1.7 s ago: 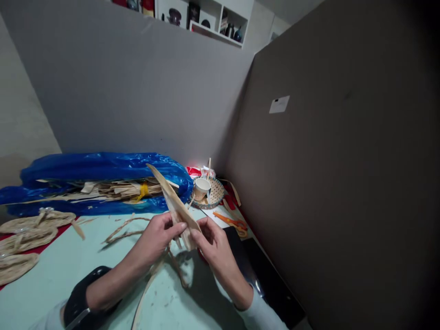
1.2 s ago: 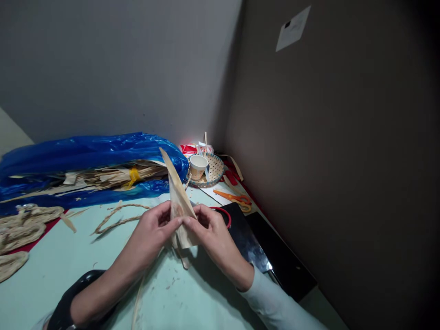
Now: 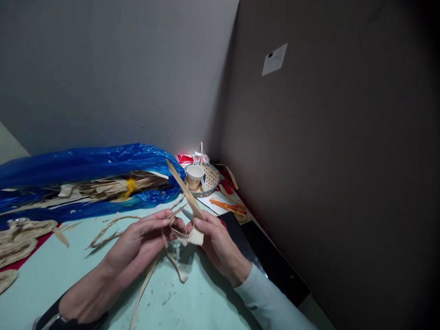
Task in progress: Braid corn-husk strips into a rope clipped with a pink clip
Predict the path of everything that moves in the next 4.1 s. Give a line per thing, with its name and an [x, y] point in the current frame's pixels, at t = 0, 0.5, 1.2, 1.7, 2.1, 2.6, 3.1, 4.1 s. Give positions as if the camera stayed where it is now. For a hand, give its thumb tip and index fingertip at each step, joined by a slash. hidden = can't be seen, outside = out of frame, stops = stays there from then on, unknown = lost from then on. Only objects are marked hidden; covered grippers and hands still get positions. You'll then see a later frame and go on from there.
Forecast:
pale corn husk piece: [191, 202] [236, 183] [188, 220] [183, 230] [183, 228] [181, 230] [182, 223] [193, 223]
narrow corn husk strip: hidden [146, 184] [167, 206] [172, 212] [172, 218] [173, 219] [171, 218] [178, 234]
left hand: [177, 222]/[177, 220] [132, 196]/[120, 198] [183, 220]/[180, 224] [190, 227]/[186, 226] [193, 230]/[187, 229] [188, 237]/[184, 234] [181, 234]/[181, 231] [198, 238]/[191, 239]
right hand: [191, 220]/[193, 225] [235, 190]/[235, 202] [183, 227]/[185, 233] [181, 233]/[184, 238] [182, 231]/[187, 236] [177, 237]/[186, 237] [173, 243]/[187, 239] [195, 223]/[196, 231]

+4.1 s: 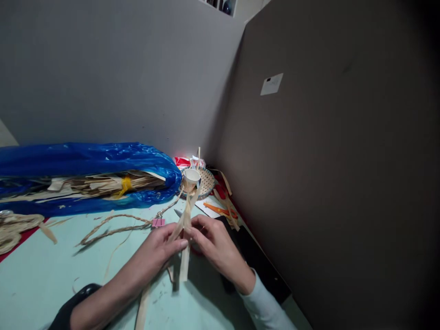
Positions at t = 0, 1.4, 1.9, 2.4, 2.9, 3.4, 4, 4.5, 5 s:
pale corn husk piece: [187, 225] [235, 221] stops
narrow corn husk strip: [175, 234] [200, 278] [183, 280] [179, 270] [174, 258] [162, 251] [161, 293] [163, 284] [162, 291]
braided corn-husk rope: [141, 225] [141, 225] [157, 239] [158, 231] [160, 230] [159, 229] [159, 230] stops
left hand: [194, 238]/[186, 239] [157, 244]/[154, 251] [154, 247]/[149, 258] [162, 242]/[157, 249] [166, 242]/[159, 251] [164, 245]/[161, 247] [164, 243]/[163, 248] [164, 241]/[161, 246] [164, 241]/[156, 251]
right hand: [191, 224]/[192, 232] [190, 233]/[191, 238] [166, 236]/[163, 252] [159, 249]/[160, 256] [163, 246]/[165, 254] [163, 243]/[155, 257] [161, 249]/[161, 255] [162, 239]/[162, 240] [163, 245]/[161, 249]

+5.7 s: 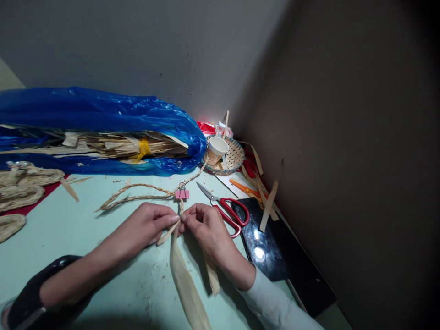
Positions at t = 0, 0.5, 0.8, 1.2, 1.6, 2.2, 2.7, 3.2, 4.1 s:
narrow corn husk strip: [185, 280] [183, 282] [188, 281] [190, 288] [185, 293] [161, 273] [160, 270] [155, 271] [147, 284]
left hand: [184, 216]/[182, 234] [183, 220]/[175, 225] [185, 219]/[177, 222] [184, 224]/[174, 222] [184, 226]/[177, 223] [186, 222]/[174, 231] [184, 224]/[177, 232] [186, 226]/[173, 234] [173, 220]/[165, 226]
right hand: [181, 214]/[180, 225] [180, 214]/[179, 223] [180, 212]/[179, 220] [179, 213]/[179, 224] [177, 215]/[176, 222] [180, 221]/[182, 231] [178, 224]/[180, 231] [188, 223]/[182, 234] [176, 221]/[174, 227]

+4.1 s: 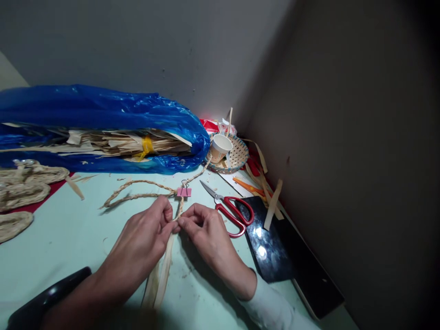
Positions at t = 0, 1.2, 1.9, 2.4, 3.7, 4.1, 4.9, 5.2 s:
left hand: [178, 219]/[170, 224] [190, 225]/[186, 228] [192, 222]/[183, 229] [189, 222]/[180, 231] [188, 225]/[179, 239] [185, 223]/[178, 236] [187, 224]/[182, 232] [186, 226]/[182, 234]

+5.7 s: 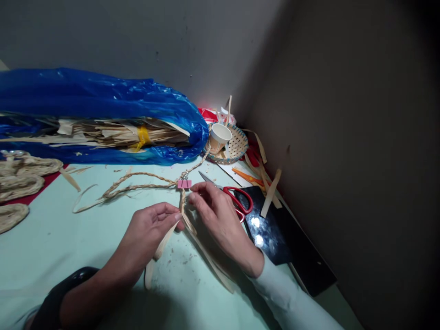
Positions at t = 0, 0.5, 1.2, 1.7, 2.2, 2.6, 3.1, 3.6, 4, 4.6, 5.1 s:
left hand: [188, 213]/[183, 224] [189, 214]/[182, 221] [187, 213]/[178, 226] [182, 214]/[180, 226] [176, 239]/[188, 229] [177, 241]/[191, 228] [195, 215]/[192, 212] [193, 210]/[192, 212] [193, 214]/[188, 224] [190, 213]/[189, 222] [192, 214]/[190, 210]
right hand: [190, 197]/[187, 198] [182, 219]/[182, 228] [191, 228]/[179, 227] [180, 212]/[179, 234] [182, 210]/[178, 230] [183, 208]/[174, 219] [186, 208]/[189, 229] [192, 217]/[183, 227] [208, 230]/[196, 232] [182, 242]/[177, 236] [180, 218]/[177, 211]

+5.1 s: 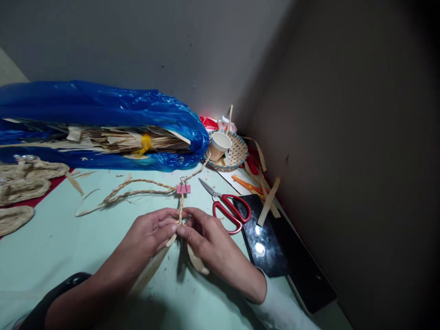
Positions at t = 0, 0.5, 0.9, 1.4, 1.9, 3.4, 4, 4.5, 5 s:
pale corn husk piece: [269, 202] [269, 202] [269, 202] [269, 202] [269, 202] [269, 202] [269, 202] [268, 207] [267, 218]
left hand: [188, 221]/[187, 217] [184, 218]/[179, 216] [184, 223]/[181, 228] [181, 224]/[178, 230] [180, 247]/[186, 245] [187, 223]/[175, 240] [189, 225]/[175, 240] unknown
right hand: [177, 225]/[175, 218] [181, 226]/[174, 240] [188, 224]/[184, 237] [182, 224]/[180, 237] [183, 228]/[181, 236] [190, 229]/[186, 244] [191, 231]/[187, 236] [274, 186]/[267, 189] [252, 184]/[244, 175]

